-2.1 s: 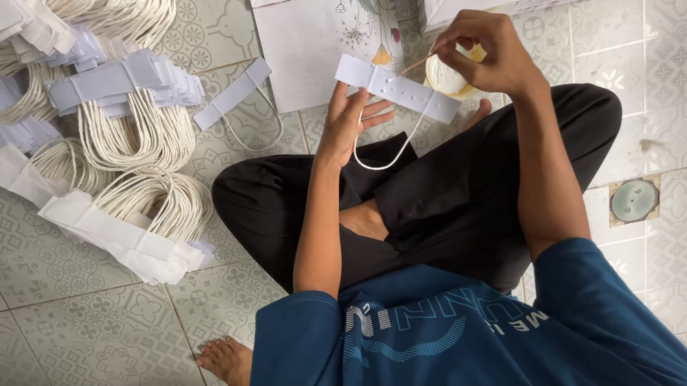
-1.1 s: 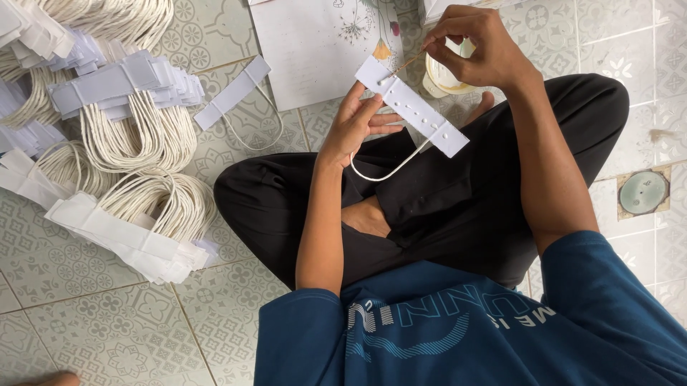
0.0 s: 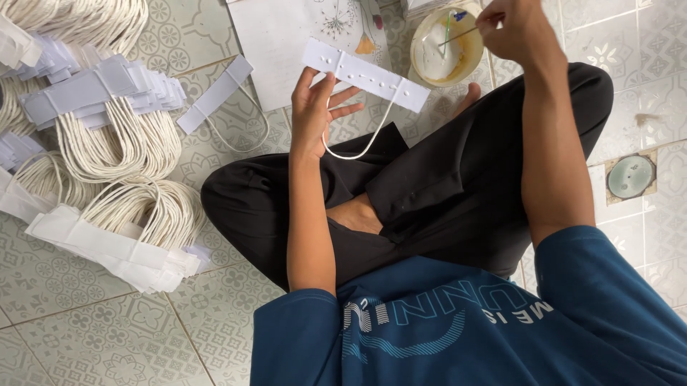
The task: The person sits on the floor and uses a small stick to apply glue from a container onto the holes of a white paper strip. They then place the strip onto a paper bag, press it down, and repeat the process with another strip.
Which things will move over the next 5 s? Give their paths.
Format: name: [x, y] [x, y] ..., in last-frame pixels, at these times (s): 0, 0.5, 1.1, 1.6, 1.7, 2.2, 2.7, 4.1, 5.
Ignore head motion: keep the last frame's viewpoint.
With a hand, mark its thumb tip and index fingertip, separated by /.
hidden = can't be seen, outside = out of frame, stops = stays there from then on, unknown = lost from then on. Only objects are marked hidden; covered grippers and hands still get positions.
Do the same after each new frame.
white paper strip with cord handle: [366, 75] [363, 73] [386, 92] [394, 96] [393, 97] [394, 100] [396, 105] [391, 102] [397, 115]
thin wooden glue stick: [462, 35] [451, 50] [425, 54] [402, 62] [400, 62] [396, 56] [393, 61] [394, 74] [398, 88]
left hand: [332, 76]/[334, 71] [329, 75]/[330, 70] [357, 85]/[360, 74] [366, 89]/[367, 70] [365, 88]/[368, 72] [367, 91]/[366, 68] [369, 96]/[368, 78] [365, 92]/[367, 76] [374, 98]/[378, 88]
right hand: [481, 23]/[481, 13] [478, 40]/[469, 32] [448, 44]/[445, 37] [423, 54]/[422, 49] [423, 50]/[424, 46] [415, 46]/[420, 40] [414, 49]/[412, 41] [414, 62]/[413, 54] [417, 74]/[412, 65]

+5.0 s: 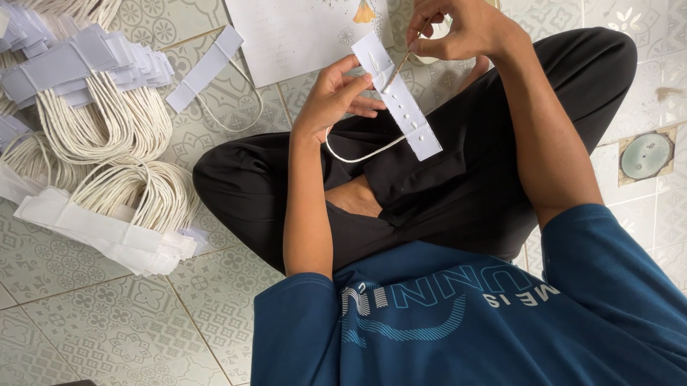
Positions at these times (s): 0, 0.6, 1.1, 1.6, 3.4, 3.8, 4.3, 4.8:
white paper strip with cord handle: [397, 96] [394, 97] [392, 94] [388, 88] [337, 33] [341, 36] [374, 67] [375, 68]
thin wooden glue stick: [398, 68] [404, 69] [396, 61] [396, 65] [452, 11] [463, 10] [411, 54] [408, 56]
left hand: [372, 79]/[377, 67] [369, 81]/[374, 70] [366, 79]/[371, 65] [361, 74]/[364, 59] [301, 47]/[311, 53] [305, 50]/[310, 54] [339, 59]/[347, 48] [342, 61]/[348, 47]
right hand: [418, 51]/[413, 41] [424, 49]/[417, 41] [417, 43]/[412, 32] [418, 48]/[412, 38] outside [488, 2]/outside [431, 40]/[428, 30] [429, 42]/[426, 30]

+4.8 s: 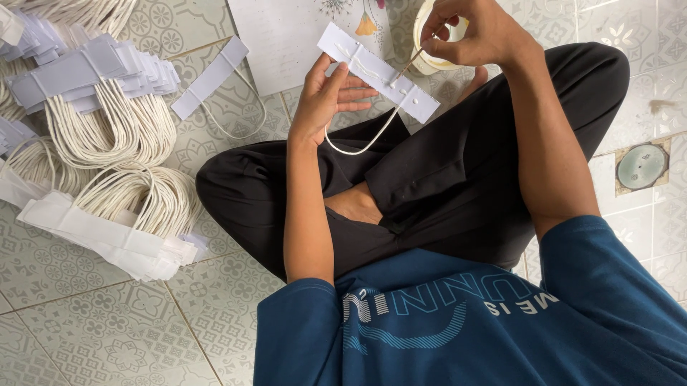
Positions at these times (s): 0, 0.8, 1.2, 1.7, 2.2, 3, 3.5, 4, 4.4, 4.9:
white paper strip with cord handle: [378, 73] [374, 72] [372, 70] [370, 68] [365, 65] [372, 69] [376, 66] [332, 23] [350, 4] outside
thin wooden glue stick: [410, 62] [412, 68] [414, 72] [415, 71] [418, 67] [414, 65] [411, 33] [472, 23] [488, 40] [488, 40]
left hand: [346, 66]/[351, 52] [341, 64]/[348, 54] [341, 63]/[348, 53] [337, 62]/[342, 51] [332, 61]/[338, 50] [341, 62]/[346, 49] [344, 62]/[350, 50] [301, 48]/[311, 51] [317, 37]/[326, 37] [294, 83]/[283, 45]
right hand: [431, 49]/[428, 37] [434, 55]/[429, 42] [437, 58]/[430, 44] [437, 58]/[431, 45] [441, 55]/[435, 43] [436, 51]/[432, 40] [436, 19]/[435, 10] [488, 12]/[490, 2] [396, 30]/[385, 32] [416, 14]/[411, 9]

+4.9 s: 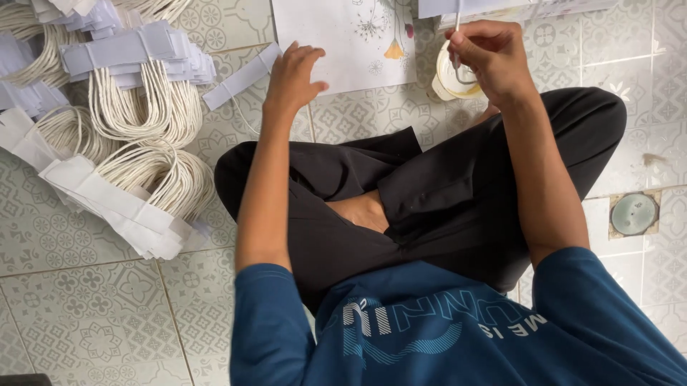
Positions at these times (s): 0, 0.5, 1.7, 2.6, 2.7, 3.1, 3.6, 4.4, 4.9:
white paper strip with cord handle: [483, 4] [441, 21] [358, 79] [362, 73] [364, 71] [366, 75] [370, 76] [371, 82] [359, 76]
white floral paper bag: [343, 36] [343, 36] [323, 32] [340, 40] [344, 40] [352, 45] [356, 46] [360, 51] [348, 23]
left hand: [326, 90]/[323, 55] [333, 104]/[329, 66] [314, 52]/[314, 52] [327, 66]/[325, 66] [330, 67]/[328, 66] [339, 73]/[333, 77] [343, 76]/[339, 79] [348, 87]/[345, 78] [342, 97]/[343, 89]
right hand: [453, 41]/[449, 36] [419, 76]/[422, 79] [347, 115]/[351, 115] [390, 95]/[397, 96] [392, 93]/[397, 98] [394, 93]/[396, 99] [398, 94]/[399, 97] [400, 95]/[405, 82] [360, 94]/[357, 79]

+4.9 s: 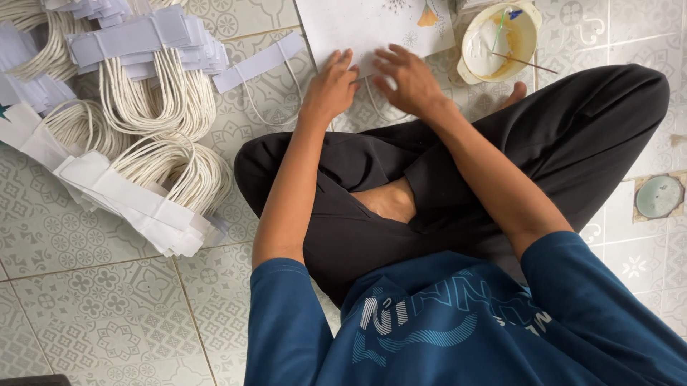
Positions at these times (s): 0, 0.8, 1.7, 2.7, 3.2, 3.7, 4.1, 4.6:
white paper strip with cord handle: [258, 62] [258, 62] [258, 62] [263, 23] outside [405, 8] [416, 16] [417, 7]
thin wooden glue stick: [524, 62] [524, 62] [524, 62] [524, 62] [524, 62] [498, 29] [502, 22] [500, 18]
left hand: [353, 82]/[354, 74] [339, 82]/[351, 63] [355, 84]/[358, 56] [241, 58]/[237, 63] outside [384, 18]/[397, 9] [396, 24]/[405, 22] [396, 18]/[407, 20]
right hand: [375, 79]/[371, 62] [399, 56]/[415, 25] [368, 64]/[367, 43] [288, 56]/[292, 45] [385, 20]/[389, 5] [514, 27]/[515, 11] [525, 24]/[517, 14] [526, 22]/[516, 12]

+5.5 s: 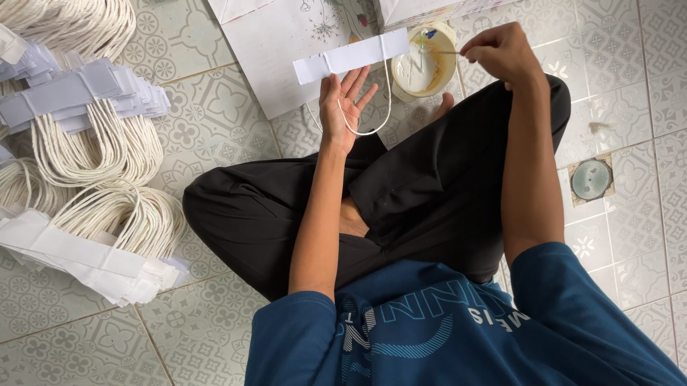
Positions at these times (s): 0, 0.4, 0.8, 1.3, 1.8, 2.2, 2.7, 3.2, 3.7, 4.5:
white paper strip with cord handle: [351, 56] [361, 61] [364, 61] [364, 59] [366, 58] [366, 57] [365, 57] [363, 55] [357, 55] [339, 58]
thin wooden glue stick: [445, 53] [395, 54] [381, 59] [389, 54] [390, 56] [403, 53] [395, 56] [403, 52] [402, 50] [436, 60]
left hand: [333, 76]/[342, 79] [345, 78]/[356, 73] [351, 78]/[363, 74] [350, 77]/[363, 69] [349, 76]/[361, 72] [343, 76]/[357, 72] [343, 76]/[357, 65] [340, 75]/[352, 63] [332, 76]/[343, 72] [320, 80]/[329, 66]
right hand: [471, 56]/[466, 52] [413, 57]/[413, 52] [400, 61]/[401, 57] [411, 57]/[409, 53] [415, 55]/[413, 52] [419, 55]/[417, 50] [416, 56]/[418, 55] [423, 54]/[423, 51] [423, 51]/[423, 49] [454, 62]/[455, 58]

